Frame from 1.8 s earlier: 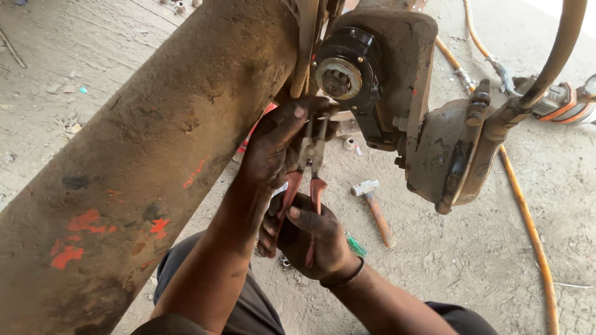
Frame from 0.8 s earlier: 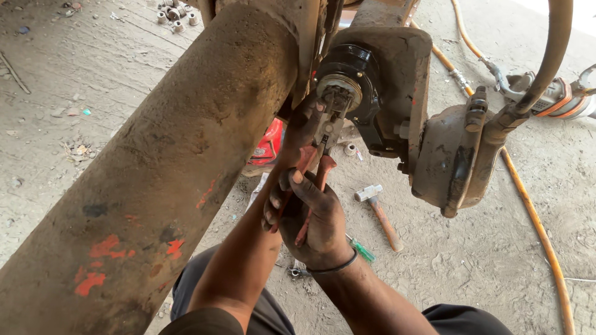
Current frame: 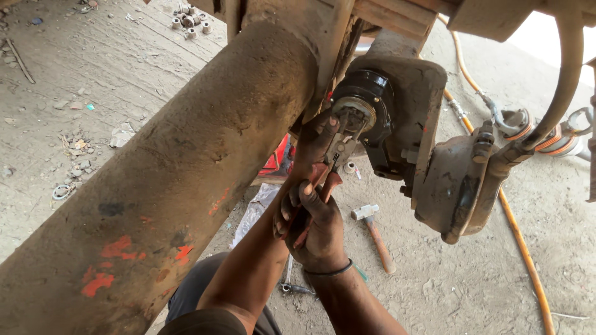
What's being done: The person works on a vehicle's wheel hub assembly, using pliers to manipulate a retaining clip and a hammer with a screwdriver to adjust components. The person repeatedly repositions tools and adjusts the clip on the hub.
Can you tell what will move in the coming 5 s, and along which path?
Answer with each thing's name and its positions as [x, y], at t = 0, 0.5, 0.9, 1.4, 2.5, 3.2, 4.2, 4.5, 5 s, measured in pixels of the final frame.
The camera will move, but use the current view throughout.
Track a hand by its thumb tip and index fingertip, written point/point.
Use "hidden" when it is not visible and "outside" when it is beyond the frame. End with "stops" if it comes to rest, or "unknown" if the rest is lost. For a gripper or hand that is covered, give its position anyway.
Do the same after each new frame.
right hand: [308, 186]/[300, 200] [309, 182]/[300, 199] [308, 181]/[300, 202] [311, 180]/[302, 204] [320, 170]/[303, 202] [324, 182]/[304, 202] [326, 200]/[292, 195] [332, 197]/[289, 190] [321, 188]/[286, 188]

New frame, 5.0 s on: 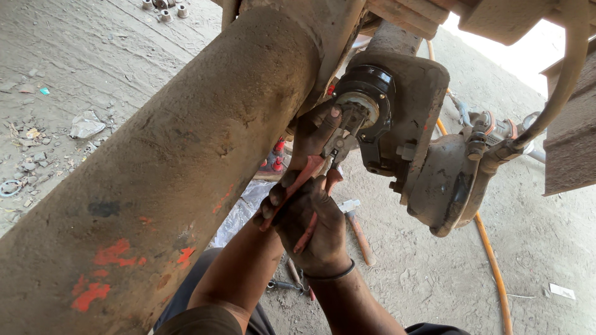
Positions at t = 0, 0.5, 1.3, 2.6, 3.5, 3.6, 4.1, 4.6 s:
left hand: [336, 111]/[349, 113] [334, 111]/[350, 110] [335, 115]/[345, 113] [324, 163]/[338, 163] [334, 155]/[349, 149] [334, 155]/[348, 148] [334, 159]/[347, 148] [339, 118]/[346, 108]
right hand: [326, 184]/[288, 184] [318, 182]/[297, 194] [323, 178]/[305, 204] [328, 186]/[283, 178] [312, 179]/[285, 178] [309, 179]/[287, 180] [306, 178]/[293, 190] [307, 179]/[296, 192]

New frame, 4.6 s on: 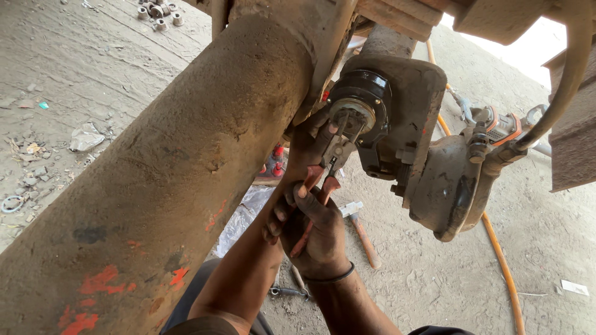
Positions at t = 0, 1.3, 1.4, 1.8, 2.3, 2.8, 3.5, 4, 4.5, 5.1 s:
right hand: [305, 188]/[295, 201] [313, 189]/[312, 206] [313, 187]/[312, 207] [318, 182]/[310, 207] [323, 176]/[309, 206] [323, 177]/[309, 206] [317, 181]/[307, 206] [319, 171]/[310, 203] [323, 165]/[313, 199] [322, 165]/[311, 200]

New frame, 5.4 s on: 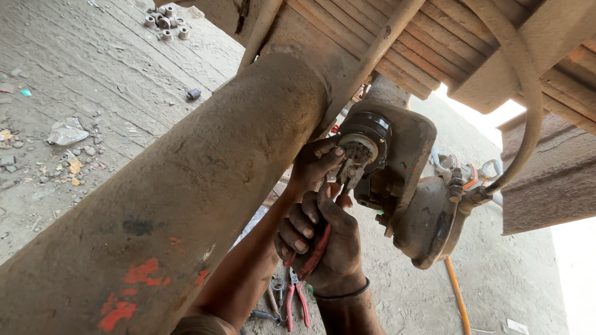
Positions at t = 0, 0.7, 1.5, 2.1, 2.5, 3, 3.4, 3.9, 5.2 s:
red-handled circlip pliers: [342, 191] [337, 190] [341, 192] [340, 194] [340, 193] [342, 195] [343, 195] [338, 194] [330, 208]
small metal retaining clip: [357, 150] [357, 150] [357, 149] [354, 150] [353, 150] [354, 149] [354, 150] [351, 152] [347, 157]
left hand: [340, 149]/[349, 149] [341, 149]/[350, 148] [338, 149]/[345, 154] [337, 149]/[339, 161] [337, 150]/[341, 152] [335, 147]/[341, 150] [334, 150]/[342, 137] [341, 164]/[350, 152] [338, 157]/[341, 138]
right hand: [331, 193]/[318, 220] [325, 189]/[314, 217] [326, 199]/[318, 224] [323, 202]/[318, 227] [326, 192]/[318, 225] [331, 195]/[319, 213] [336, 202]/[310, 212] [332, 204]/[295, 201] [322, 228]/[297, 216]

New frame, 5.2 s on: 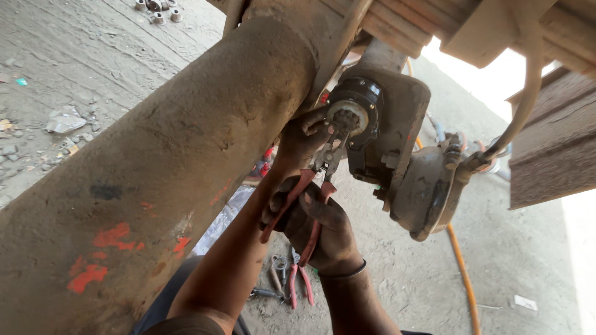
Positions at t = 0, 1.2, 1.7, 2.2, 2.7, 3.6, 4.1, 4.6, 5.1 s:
red-handled circlip pliers: [319, 178] [324, 207] [324, 211] [321, 212] [319, 213] [327, 190] [329, 170] stops
small metal retaining clip: [339, 128] [322, 162] [322, 163] [324, 163] [323, 161] [337, 132] [344, 120] stops
left hand: [332, 130]/[335, 111] [318, 161]/[325, 160] [316, 160]/[326, 159] [325, 163]/[332, 161] [324, 165]/[332, 164] [319, 149]/[316, 117] [328, 123]/[336, 115] [328, 123]/[335, 112] [327, 129]/[330, 112]
right hand: [311, 198]/[286, 187] [332, 225]/[297, 219] [335, 231]/[302, 217] [326, 234]/[288, 226] [320, 235]/[298, 236] [316, 208]/[303, 214] [318, 177]/[301, 192] stops

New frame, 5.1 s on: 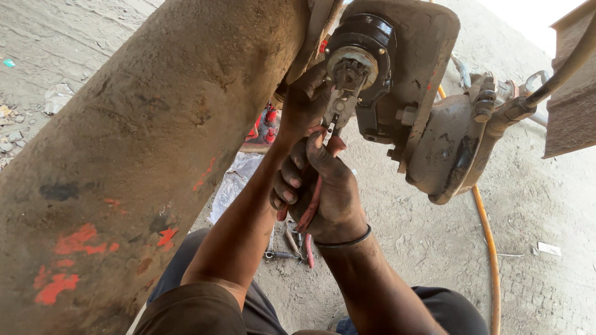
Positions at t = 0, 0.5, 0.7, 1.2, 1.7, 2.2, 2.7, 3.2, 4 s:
left hand: [333, 84]/[336, 62] [334, 82]/[336, 63] [336, 82]/[338, 64] [337, 85]/[342, 71] [336, 71]/[346, 84] [341, 72]/[348, 69] [340, 71]/[351, 61] [334, 76]/[347, 69] [331, 89]/[331, 54]
right hand: [322, 139]/[303, 164] [326, 141]/[314, 172] [323, 141]/[318, 173] [319, 135]/[315, 168] [324, 134]/[318, 168] [313, 127]/[309, 160] [331, 135]/[321, 168] [329, 138]/[317, 165] [346, 147]/[324, 166]

